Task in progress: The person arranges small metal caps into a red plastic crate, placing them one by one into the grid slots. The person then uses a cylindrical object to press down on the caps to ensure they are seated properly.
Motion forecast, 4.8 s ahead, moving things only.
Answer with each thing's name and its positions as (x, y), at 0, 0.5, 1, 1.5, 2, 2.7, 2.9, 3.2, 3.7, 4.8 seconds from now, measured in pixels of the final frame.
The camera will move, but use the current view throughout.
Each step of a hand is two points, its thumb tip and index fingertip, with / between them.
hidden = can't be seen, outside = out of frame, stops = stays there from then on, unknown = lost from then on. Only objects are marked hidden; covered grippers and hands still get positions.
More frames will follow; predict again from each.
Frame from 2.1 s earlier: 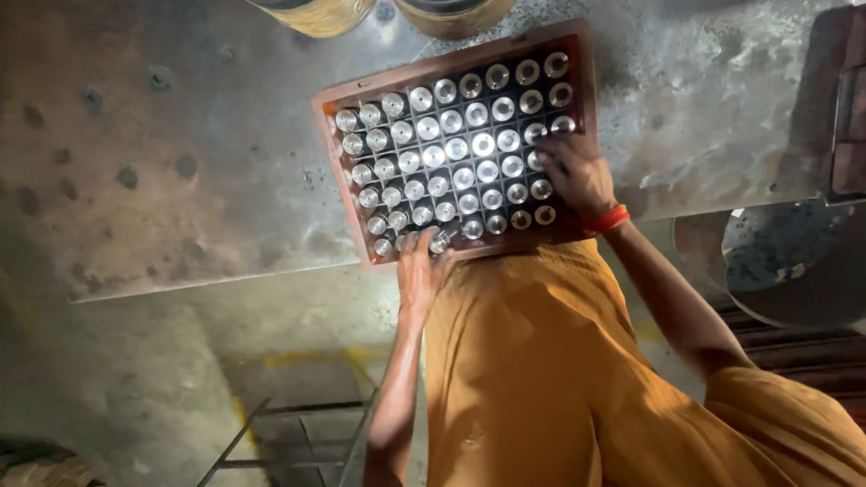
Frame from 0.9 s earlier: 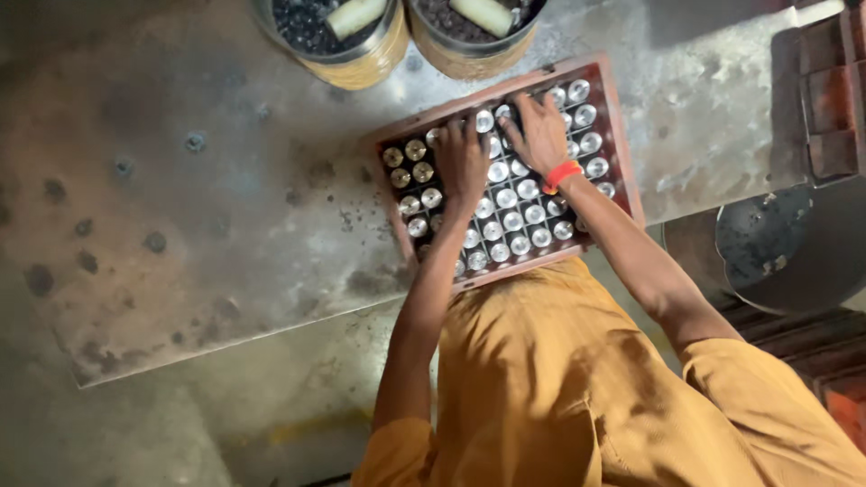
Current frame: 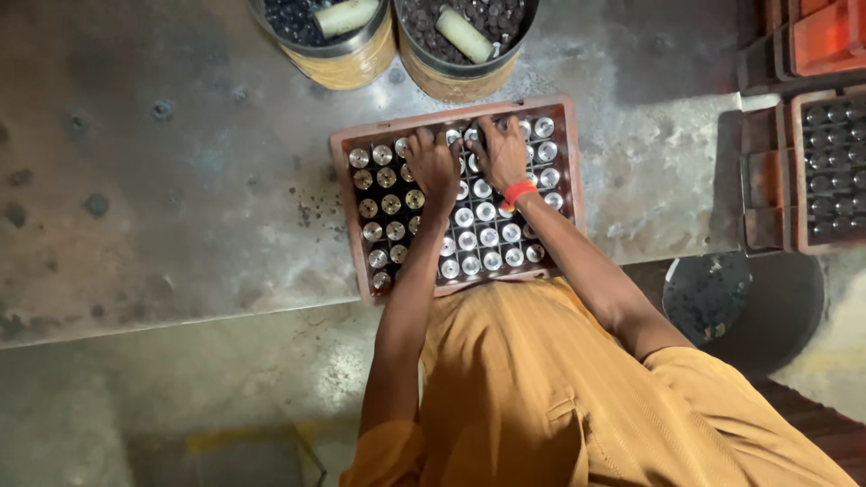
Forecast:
pair of shiny metal cylinders: (438, 139) (438, 163) (441, 144) stops
pair of shiny metal cylinders: (487, 134) (517, 154) (486, 136) stops
pair of shiny metal cylinders: hidden hidden hidden hidden hidden (445, 192) (443, 192) (445, 229) (450, 196) (450, 196)
pair of shiny metal cylinders: hidden hidden hidden hidden hidden (489, 186) (503, 187) (519, 225) (493, 189) (493, 189)
left hand: (467, 129)/(445, 123) (414, 145)/(437, 143) (454, 164)/(456, 146) (464, 171)/(454, 161) (459, 195)/(458, 169) (465, 182)/(453, 179) (462, 186)/(450, 184) (450, 208)/(451, 204) (461, 212)/(460, 196) (464, 238)/(466, 219)
right hand: (462, 138)/(472, 116) (512, 140)/(509, 135) (490, 162)/(492, 146) (491, 162)/(494, 153) (482, 194)/(490, 167) (472, 189)/(479, 177) (499, 191)/(505, 178) (509, 209)/(513, 199) (505, 216)/(503, 205) (495, 241)/(493, 218)

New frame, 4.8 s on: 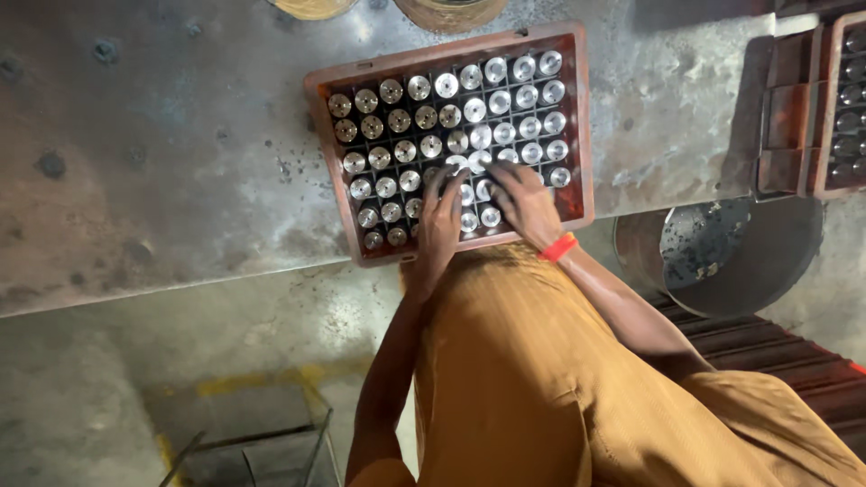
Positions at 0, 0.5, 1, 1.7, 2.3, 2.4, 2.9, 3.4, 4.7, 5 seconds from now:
pair of shiny metal cylinders: hidden (448, 191) (455, 214) (453, 195) hidden hidden hidden hidden hidden hidden
pair of shiny metal cylinders: hidden (494, 185) (517, 200) (503, 187) hidden hidden hidden hidden hidden hidden
pair of shiny metal cylinders: hidden hidden hidden (464, 223) (451, 207) (453, 208) hidden hidden hidden hidden
pair of shiny metal cylinders: hidden hidden hidden (502, 215) (537, 182) (530, 199) (501, 214) hidden hidden hidden
pair of shiny metal cylinders: hidden hidden hidden hidden hidden hidden hidden hidden (530, 99) (580, 99)
left hand: (459, 190)/(462, 170) (475, 192)/(456, 179) (467, 220)/(452, 194) (460, 219)/(470, 204) (459, 206)/(455, 189) (461, 213)/(454, 195) (463, 175)/(460, 166) (482, 69)/(466, 38) (491, 92)/(487, 78) (446, 97)/(439, 86)
right hand: (493, 193)/(491, 169) (488, 198)/(490, 190) (503, 212)/(509, 188) (515, 223)/(498, 209) (539, 173)/(530, 170) (515, 202)/(521, 194) (520, 159)/(515, 144) (506, 73)/(501, 50) (518, 102)/(521, 91) (584, 80)/(575, 73)

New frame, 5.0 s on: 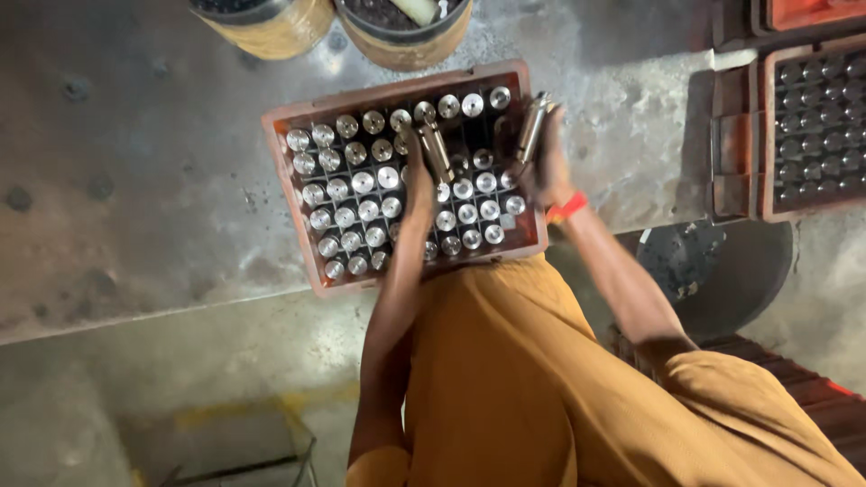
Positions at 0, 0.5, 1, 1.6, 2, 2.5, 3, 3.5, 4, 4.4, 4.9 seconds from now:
pair of shiny metal cylinders: (533, 130) (490, 130) (490, 130) (490, 130) hidden hidden hidden hidden hidden hidden hidden
pair of shiny metal cylinders: hidden hidden hidden hidden hidden (450, 187) (444, 209) (449, 190) hidden hidden hidden
pair of shiny metal cylinders: hidden hidden hidden hidden hidden (498, 179) (521, 202) (498, 179) hidden hidden hidden
pair of shiny metal cylinders: hidden hidden hidden hidden hidden hidden hidden (500, 206) (537, 206) (500, 205) hidden
left hand: (405, 130)/(401, 118) (453, 159)/(451, 150) (454, 165)/(443, 157) (445, 190)/(447, 174) (455, 201)/(436, 180) (467, 187)/(453, 174) (435, 196)/(447, 191) (462, 221)/(453, 207) (431, 207)/(439, 192) (465, 238)/(468, 217) (462, 233)/(467, 229)
right hand: (536, 113)/(527, 106) (492, 160)/(496, 138) (512, 155)/(526, 121) (498, 185)/(512, 159) (477, 188)/(494, 157) (482, 184)/(496, 149) (518, 187)/(528, 167) (490, 218)/(498, 195) (552, 181)/(551, 168) (502, 235)/(499, 216) (496, 240)/(496, 221)

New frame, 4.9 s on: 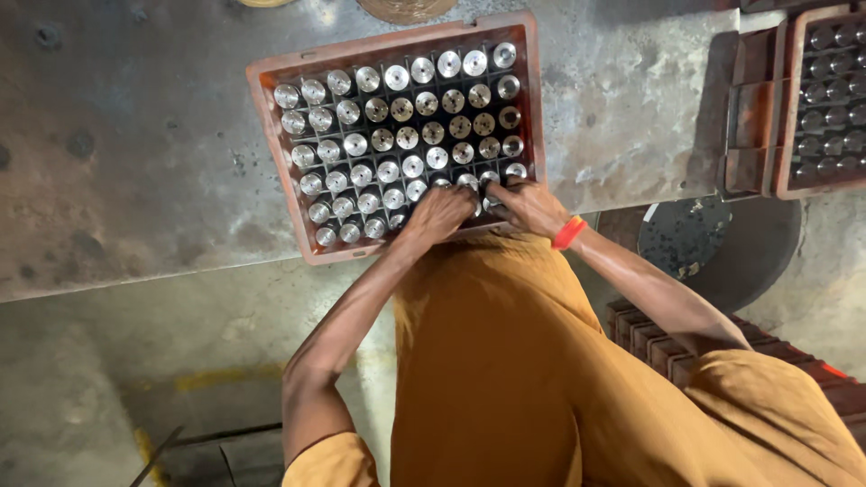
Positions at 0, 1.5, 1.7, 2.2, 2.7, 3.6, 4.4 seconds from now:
shiny metal cylinder: hidden (505, 146) (485, 149) (475, 117) hidden hidden hidden
shiny metal cylinder: hidden (540, 184) (530, 196) (517, 169) hidden hidden hidden
pair of shiny metal cylinders: hidden hidden hidden hidden hidden (463, 89) (415, 101)
left hand: (461, 204)/(467, 200) (496, 134)/(490, 129) (484, 131)/(494, 141) (487, 116)/(487, 102) (501, 82)/(499, 71) (477, 82)/(474, 66) (375, 76)/(394, 72)
right hand: (495, 212)/(496, 193) (555, 178)/(558, 153) (533, 180)/(530, 179) (512, 166)/(522, 140) (503, 113)/(509, 86) (500, 174)/(513, 141) (549, 197)/(565, 177)

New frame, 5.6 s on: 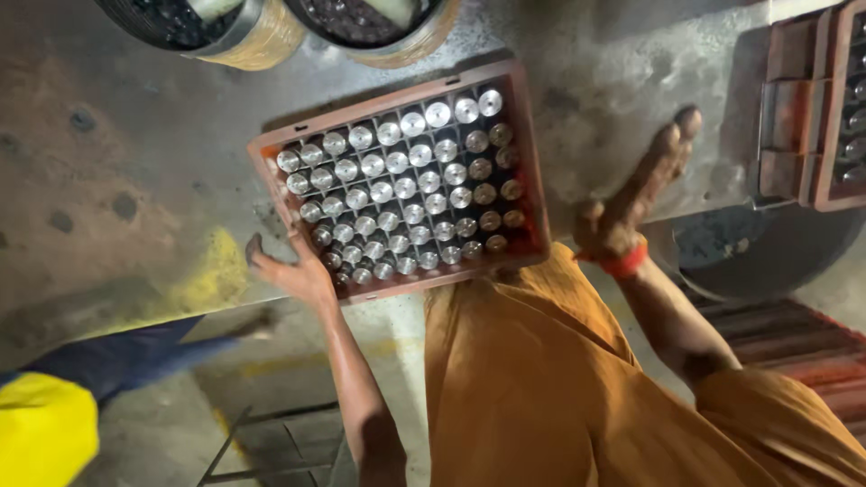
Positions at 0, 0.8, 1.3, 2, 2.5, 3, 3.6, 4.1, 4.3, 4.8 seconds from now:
tape-wrapped tin of dark caps: (376, 24) (404, 7) outside outside (434, 15) stops
off-white pressing cylinder: (392, 9) hidden hidden (318, 12) (291, 61) (256, 123) stops
handful of small dark metal caps: hidden hidden hidden hidden outside (400, 39) (359, 252) (354, 282) (352, 288) (355, 276)
left hand: (296, 231)/(264, 235) (343, 205)/(341, 217) (344, 196)/(341, 203) (294, 193)/(286, 187) (278, 194)/(282, 188) (287, 214)/(291, 206) (374, 231)/(383, 211) (332, 274)/(342, 266) (326, 281)/(338, 273) (330, 265)/(342, 244)

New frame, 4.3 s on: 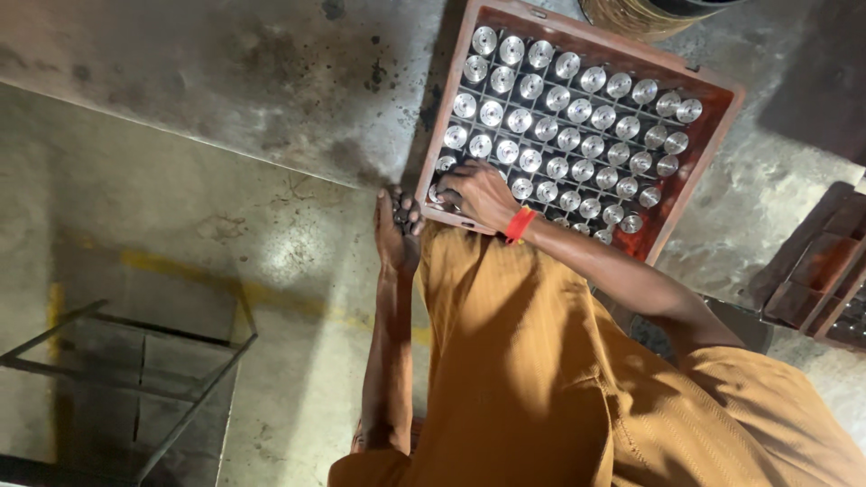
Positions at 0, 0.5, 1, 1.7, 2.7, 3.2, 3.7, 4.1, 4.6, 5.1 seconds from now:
handful of small dark metal caps: (403, 214) (419, 202) (419, 202) (444, 195) (440, 195) (437, 188) (437, 184) (435, 187) (455, 180) (448, 189)
left hand: (381, 192)/(397, 191) (406, 177)/(422, 165) (406, 179)/(422, 179) (441, 174)/(447, 162) (429, 170)/(446, 169) (428, 162)/(440, 153) (428, 151)/(449, 144) (426, 158)/(437, 156) (448, 150)/(458, 137) (434, 157)/(454, 154)
right hand: (444, 201)/(445, 192) (441, 197)/(443, 184) (454, 178)/(457, 168) (455, 196)/(449, 178) (469, 148)/(470, 134) (462, 121)/(464, 115) (478, 123)/(479, 119) (472, 78)/(477, 73) (464, 153)/(456, 145) (479, 42)/(482, 35)

